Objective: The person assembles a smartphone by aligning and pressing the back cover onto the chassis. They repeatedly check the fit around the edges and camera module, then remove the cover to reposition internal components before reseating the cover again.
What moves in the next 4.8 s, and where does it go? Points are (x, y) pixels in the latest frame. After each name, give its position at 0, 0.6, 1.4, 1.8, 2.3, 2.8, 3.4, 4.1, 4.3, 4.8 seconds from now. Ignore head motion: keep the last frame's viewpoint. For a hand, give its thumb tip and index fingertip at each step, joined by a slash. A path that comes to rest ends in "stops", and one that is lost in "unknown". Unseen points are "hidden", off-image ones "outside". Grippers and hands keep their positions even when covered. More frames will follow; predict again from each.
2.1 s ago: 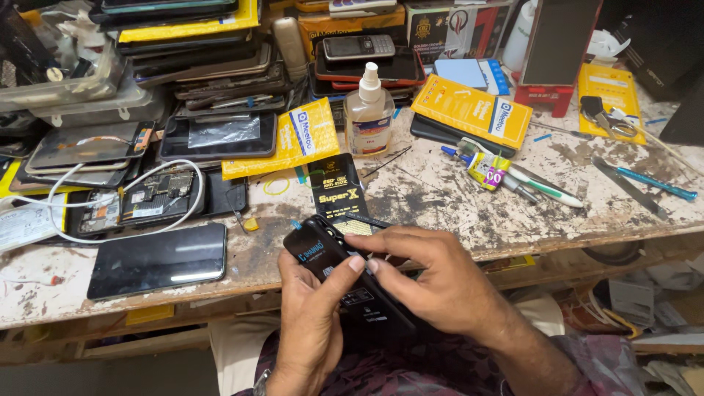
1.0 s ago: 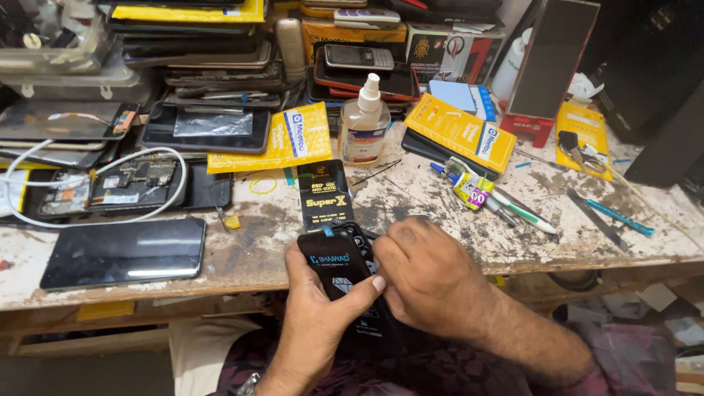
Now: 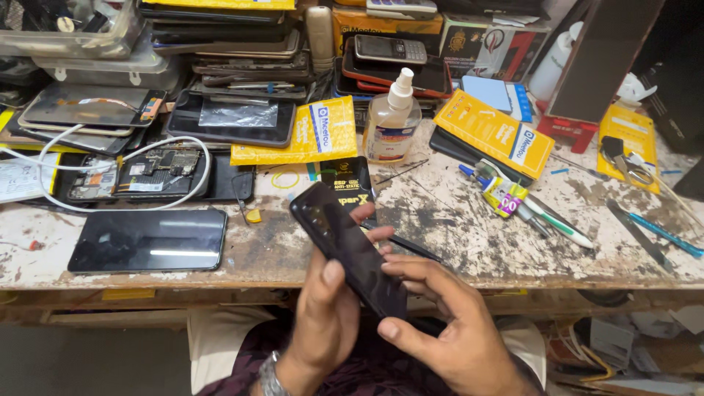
smartphone chassis with exposed battery: (345, 255) (284, 230) (252, 244) (255, 245) (277, 237) (291, 241) (293, 266) (313, 293) (317, 295) (311, 292)
black phone back cover: (352, 251) (316, 193) (298, 210) (298, 214) (327, 200) (343, 198) (356, 197) (348, 226) (352, 229) (320, 230)
left hand: (335, 266)/(343, 204) (223, 216)/(300, 191) (182, 219)/(268, 192) (177, 224)/(264, 194) (213, 212)/(284, 185) (246, 219)/(301, 199) (268, 268)/(327, 222) (294, 299)/(338, 261) (307, 289)/(340, 263) (303, 285)/(333, 258)
right hand: (383, 329)/(383, 271) (386, 240)/(377, 227) (387, 237)/(365, 234) (387, 242)/(363, 233) (407, 238)/(387, 224) (408, 244)/(404, 227) (417, 243)/(416, 225) (415, 239)/(418, 226) (416, 236)/(418, 225) (426, 207)/(428, 206)

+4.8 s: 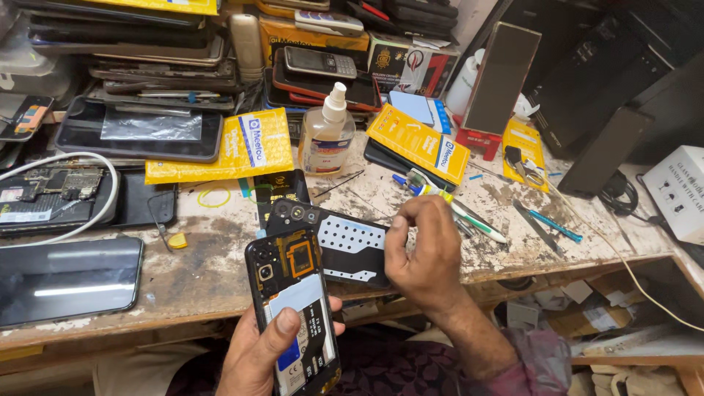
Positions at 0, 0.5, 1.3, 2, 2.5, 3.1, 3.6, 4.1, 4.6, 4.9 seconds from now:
smartphone chassis with exposed battery: (293, 316) (259, 326) (282, 338) (282, 324) (274, 324) (299, 330) (276, 329) (286, 319) (290, 326) (278, 332)
black phone back cover: (339, 244) (339, 244) (330, 260) (329, 257) (326, 258) (341, 263) (330, 259) (330, 259) (327, 270) (325, 274)
left hand: (288, 310)/(308, 277) (243, 322)/(281, 286) (276, 342)/(298, 297) (278, 337)/(300, 292) (269, 336)/(292, 289) (305, 347)/(317, 295) (268, 335)/(294, 292) (280, 333)/(305, 288) (288, 346)/(312, 295) (268, 348)/(303, 301)
right hand: (403, 218)/(406, 217) (417, 207)/(424, 202) (368, 233)/(373, 229) (352, 237)/(352, 223) (375, 195)/(387, 197) (363, 252)/(362, 240) (398, 179)/(404, 178) (373, 206)/(369, 193) (350, 244)/(348, 236) (369, 181)/(384, 187)

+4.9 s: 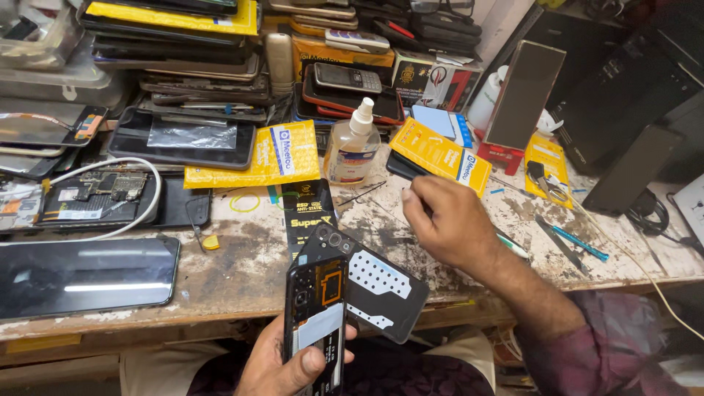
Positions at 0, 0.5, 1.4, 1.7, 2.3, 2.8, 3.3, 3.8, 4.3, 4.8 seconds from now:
smartphone chassis with exposed battery: (316, 333) (332, 331) (304, 340) (293, 338) (286, 337) (265, 330) (270, 326) (230, 323) (203, 325) (208, 332)
black phone back cover: (360, 282) (370, 281) (398, 286) (387, 283) (374, 289) (369, 279) (371, 274) (266, 297) (239, 313) (253, 308)
left hand: (311, 347)/(336, 307) (337, 366)/(347, 299) (229, 309)/(341, 302) (220, 297)/(330, 298) (205, 305)/(323, 292) (189, 302)/(285, 274) (199, 299)/(291, 277) (171, 298)/(240, 254) (146, 298)/(208, 255) (145, 301)/(202, 260)
right hand: (403, 196)/(417, 203) (370, 240)/(368, 237) (401, 240)/(384, 248) (396, 239)/(366, 248) (396, 255)/(347, 262) (405, 258)/(351, 257) (410, 256)/(354, 248) (254, 342)/(250, 279) (227, 333)/(210, 283) (248, 325)/(233, 278)

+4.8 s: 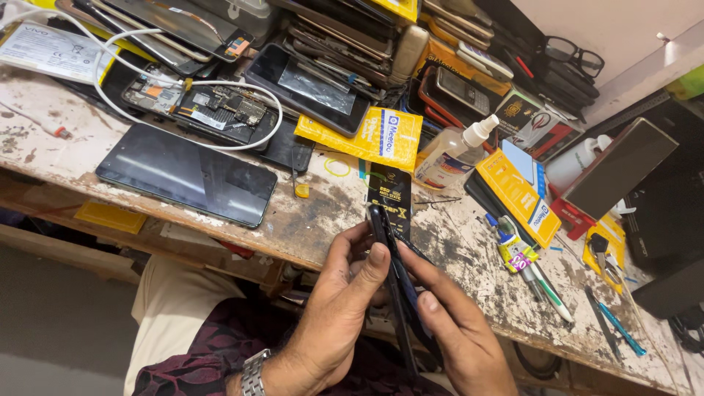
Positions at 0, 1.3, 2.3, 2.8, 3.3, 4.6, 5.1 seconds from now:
smartphone chassis with exposed battery: (393, 290) (407, 301) (417, 300) (433, 299) (429, 304) (416, 296) (410, 279)
black phone back cover: (406, 284) (425, 292) (437, 288) (472, 295) (450, 294) (427, 287) (415, 276)
left hand: (375, 248)/(379, 228) (389, 262)/(408, 238) (391, 267)/(422, 240) (397, 263)/(431, 244) (409, 260)/(415, 245) (389, 254)/(410, 233) (371, 245)/(394, 241)
right hand: (424, 298)/(404, 253) (442, 317)/(425, 265) (454, 323)/(430, 271) (494, 318)/(460, 266) (467, 311)/(439, 263) (407, 324)/(424, 261) (383, 311)/(417, 257)

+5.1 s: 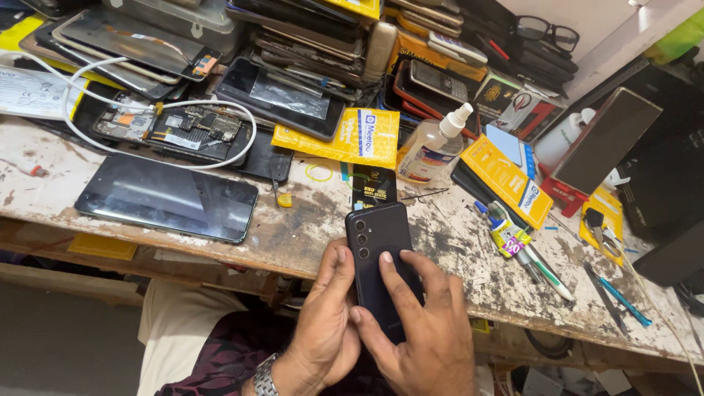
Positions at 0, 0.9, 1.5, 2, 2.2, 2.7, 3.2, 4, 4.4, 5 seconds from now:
smartphone chassis with exposed battery: (381, 279) (389, 277) (383, 278) (366, 291) (372, 289) (376, 291) (377, 291) (375, 298) (373, 293) (387, 294)
black phone back cover: (385, 276) (392, 275) (388, 274) (377, 284) (379, 286) (379, 289) (379, 288) (376, 297) (374, 292) (388, 294)
left hand: (340, 250)/(363, 243) (347, 249)/(371, 244) (341, 243)/(382, 220) (328, 250)/(366, 219) (331, 255)/(366, 222) (330, 263)/(368, 231) (336, 258)/(373, 256) (332, 256)/(368, 251) (332, 257)/(362, 251) (358, 260)/(381, 270)
right hand: (358, 314)/(384, 257) (363, 320)/(387, 254) (371, 314)/(374, 256) (373, 323)/(370, 262) (366, 327)/(363, 265) (358, 337)/(354, 269) (345, 334)/(356, 273) (363, 381)/(372, 309) (392, 342)/(412, 279) (424, 251)/(415, 242)

